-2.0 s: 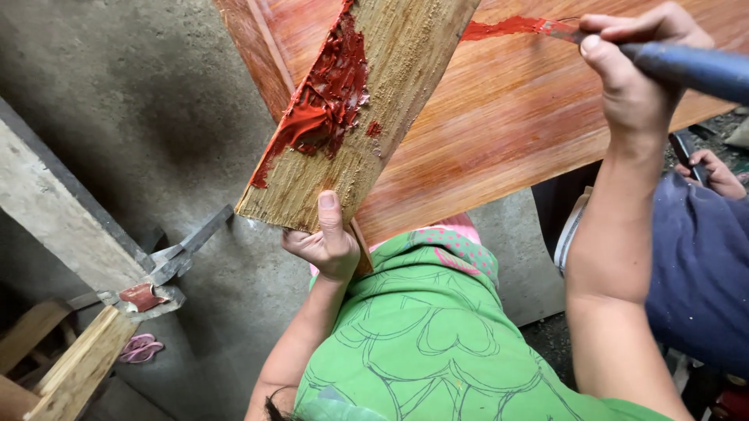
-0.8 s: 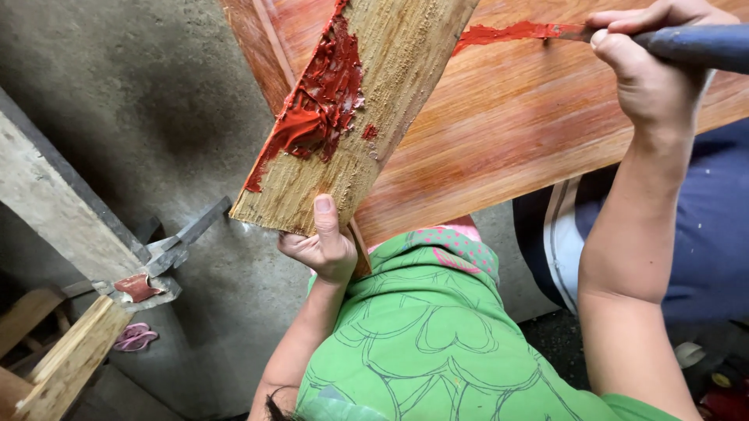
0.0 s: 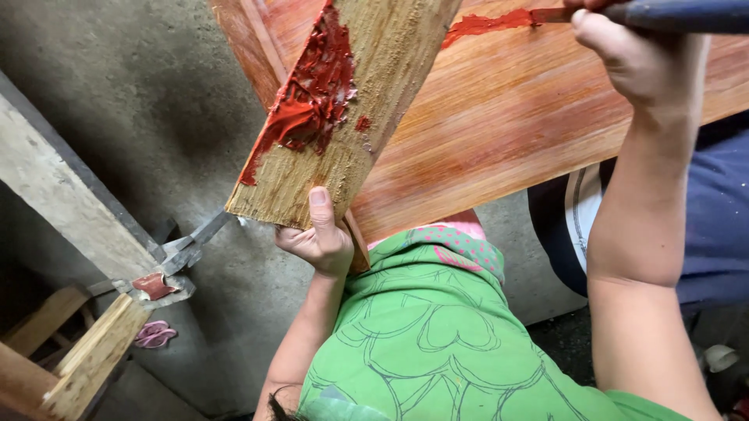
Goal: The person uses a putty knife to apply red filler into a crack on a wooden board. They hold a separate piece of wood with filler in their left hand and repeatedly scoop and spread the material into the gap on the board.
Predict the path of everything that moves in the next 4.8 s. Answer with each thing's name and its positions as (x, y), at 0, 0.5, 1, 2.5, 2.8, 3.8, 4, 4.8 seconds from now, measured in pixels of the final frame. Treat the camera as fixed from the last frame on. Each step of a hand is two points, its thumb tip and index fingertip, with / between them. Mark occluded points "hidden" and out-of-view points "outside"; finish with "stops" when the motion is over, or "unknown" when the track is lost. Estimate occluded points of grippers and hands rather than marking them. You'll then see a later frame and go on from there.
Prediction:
wooden palette board with red filler: (344, 94) (341, 90) (322, 122) (330, 116) (329, 117) (326, 119) stops
blue-handled chisel used as putty knife: (650, 14) (674, 22) (678, 3) (688, 11) (686, 1) (676, 2) (658, 9) (663, 6)
left hand: (317, 190)/(306, 178) (319, 196)/(302, 194) (311, 197)/(285, 188) (312, 196)/(276, 180) (311, 199)/(281, 186) (306, 200)/(275, 189) stops
right hand: (575, 10)/(587, 14) (581, 14)/(582, 20) (574, 12)/(579, 16) (601, 15)/(607, 15) (602, 10)/(609, 9) (584, 13)/(596, 14) (558, 17)/(566, 18) (568, 16)/(576, 19)

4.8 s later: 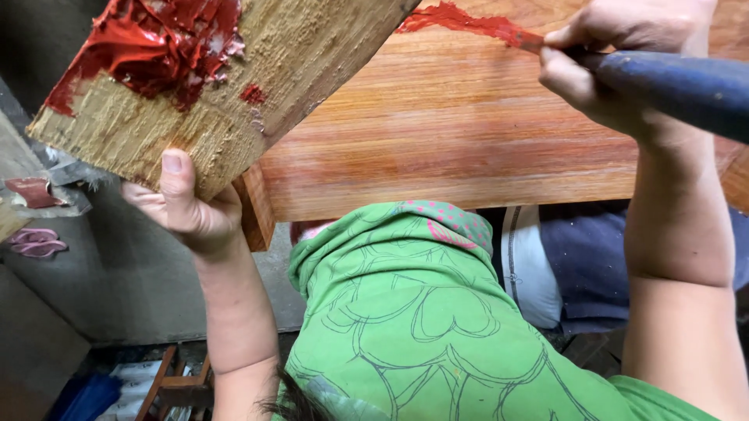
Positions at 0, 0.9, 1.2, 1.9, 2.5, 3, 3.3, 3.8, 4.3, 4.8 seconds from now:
wooden palette board with red filler: (227, 68) (224, 70) (223, 73) (222, 68) (313, 55) (412, 87) (428, 95) (425, 92) (451, 117) (431, 87)
blue-handled chisel used as putty knife: (638, 74) (640, 67) (621, 63) (637, 70) (700, 161) (641, 275) (615, 302) (608, 311) (631, 307) (671, 261)
left hand: (176, 160)/(127, 134) (177, 154)/(136, 115) (178, 156)/(133, 123) (171, 154)/(128, 126) (242, 152)/(219, 121) (300, 217)/(278, 174) (321, 218)/(305, 185) (329, 216)/(312, 184) (346, 223)/(331, 196) (334, 193)/(315, 179)
right hand: (545, 45)/(551, 52) (568, 46)/(570, 48) (540, 35)/(542, 39) (566, 41)/(568, 44) (687, 94)/(662, 130) (581, 156)/(571, 206) (538, 169)/(525, 205) (501, 184)/(496, 229) (543, 179)/(544, 236) (606, 226)/(600, 224)

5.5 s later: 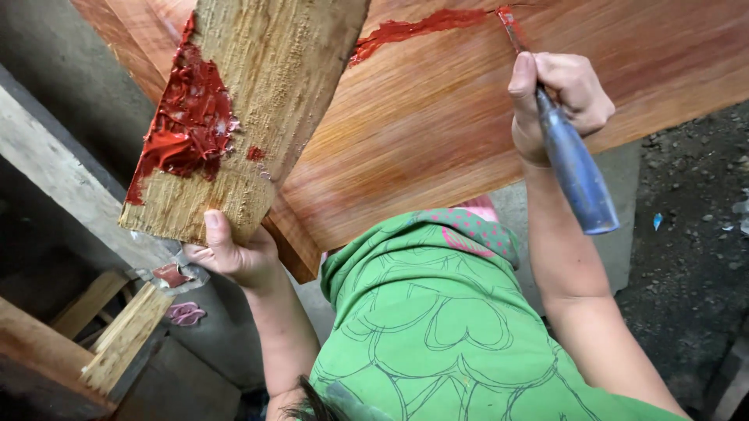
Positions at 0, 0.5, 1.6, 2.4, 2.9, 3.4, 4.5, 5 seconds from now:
wooden palette board with red filler: (246, 111) (247, 112) (250, 119) (248, 122) (80, 243) (190, 280) (270, 315) (270, 312)
blue-handled chisel used as putty knife: (557, 129) (516, 131) (566, 102) (604, 64) (622, 21) outside (604, 61) outside
left hand: (214, 217)/(179, 200) (213, 218)/(170, 203) (217, 220)/(171, 205) (217, 223)/(168, 210) (150, 299)/(147, 269) (239, 311)/(225, 299) (262, 326)/(244, 304) (262, 324)/(246, 303)
right hand: (524, 57)/(531, 74) (495, 64)/(501, 73) (502, 24)/(505, 54) (513, 14)/(527, 38) unknown

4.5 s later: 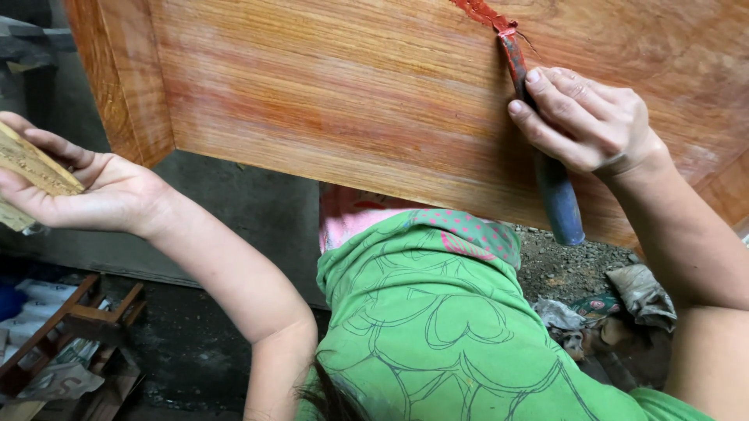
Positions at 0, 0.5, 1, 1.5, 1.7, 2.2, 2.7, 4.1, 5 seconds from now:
wooden palette board with red filler: (26, 175) (25, 171) (21, 162) (23, 157) (19, 157) (25, 164) (21, 163) (27, 222) (19, 201)
blue-handled chisel used as putty knife: (541, 138) (643, 75) (639, 84) (650, 95) (647, 87) (631, 85) (647, 94) (646, 97) (510, 141)
left hand: outside outside outside outside outside (0, 175)/outside outside (31, 244)/(13, 226) (104, 265)/(100, 232)
right hand: (527, 107)/(517, 109) (588, 41)/(608, 52) (568, 41)/(589, 56) (585, 43)/(610, 64) (579, 29)/(599, 50) (548, 29)/(570, 54) (574, 40)/(599, 66) (575, 45)/(592, 62) (499, 103)/(489, 96)

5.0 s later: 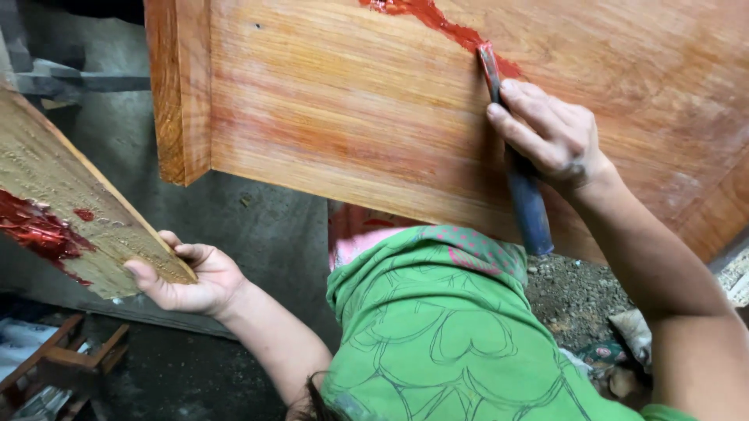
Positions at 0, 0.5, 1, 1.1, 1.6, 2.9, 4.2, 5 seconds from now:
wooden palette board with red filler: (64, 201) (49, 184) (34, 165) (32, 162) (32, 149) (344, 123) (341, 115) (229, 121)
blue-handled chisel used as putty knife: (515, 152) (535, 165) (529, 163) (537, 169) (543, 152) (596, 228) (672, 175) (629, 132)
left hand: (131, 266)/(128, 239) (123, 260)/(120, 229) (127, 258)/(125, 228) (127, 255)/(126, 227) (140, 257)/(139, 229) (326, 230)/(285, 211) (308, 231)/(233, 220) (226, 258)/(156, 247)
right hand: (504, 120)/(496, 114) (514, 127)/(507, 118) (517, 130)/(500, 116) (525, 137)/(507, 122) (525, 118)/(509, 104) (493, 178)/(512, 175) (635, 133)/(637, 170) (573, 59)/(570, 104)

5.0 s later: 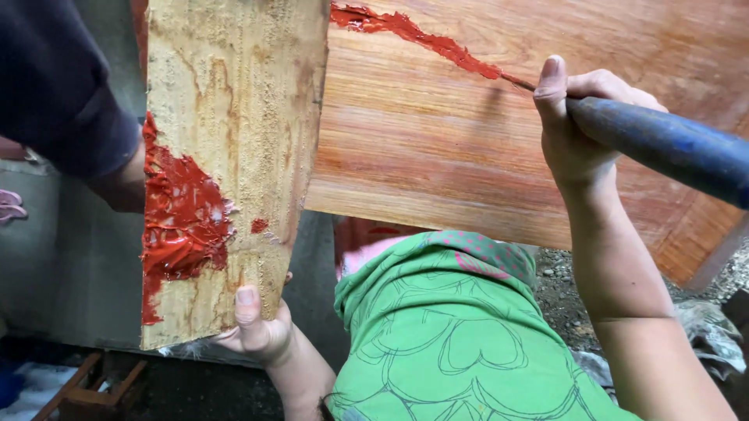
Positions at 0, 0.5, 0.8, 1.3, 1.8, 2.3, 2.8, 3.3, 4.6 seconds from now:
wooden palette board with red filler: (232, 164) (250, 169) (248, 167) (250, 169) (252, 165) (247, 159) stops
blue-handled chisel used as putty knife: (620, 125) (591, 133) (619, 101) (650, 76) (632, 115) (641, 125) (636, 127) (630, 116) (618, 123)
left hand: (243, 292)/(179, 289) (255, 298)/(191, 300) (255, 295)/(174, 293) (255, 296)/(185, 291) (255, 294)/(184, 296) (253, 289)/(183, 285) (252, 284)/(182, 280) (256, 286)/(190, 281) (253, 284)/(175, 284)
right hand: (552, 61)/(557, 103) (533, 61)/(551, 113) (540, 44)/(564, 95) (594, 35)/(612, 94) (560, 60)/(569, 93) (576, 68)/(589, 106) (574, 68)/(588, 104) (560, 64)/(578, 95) (542, 69)/(563, 97)

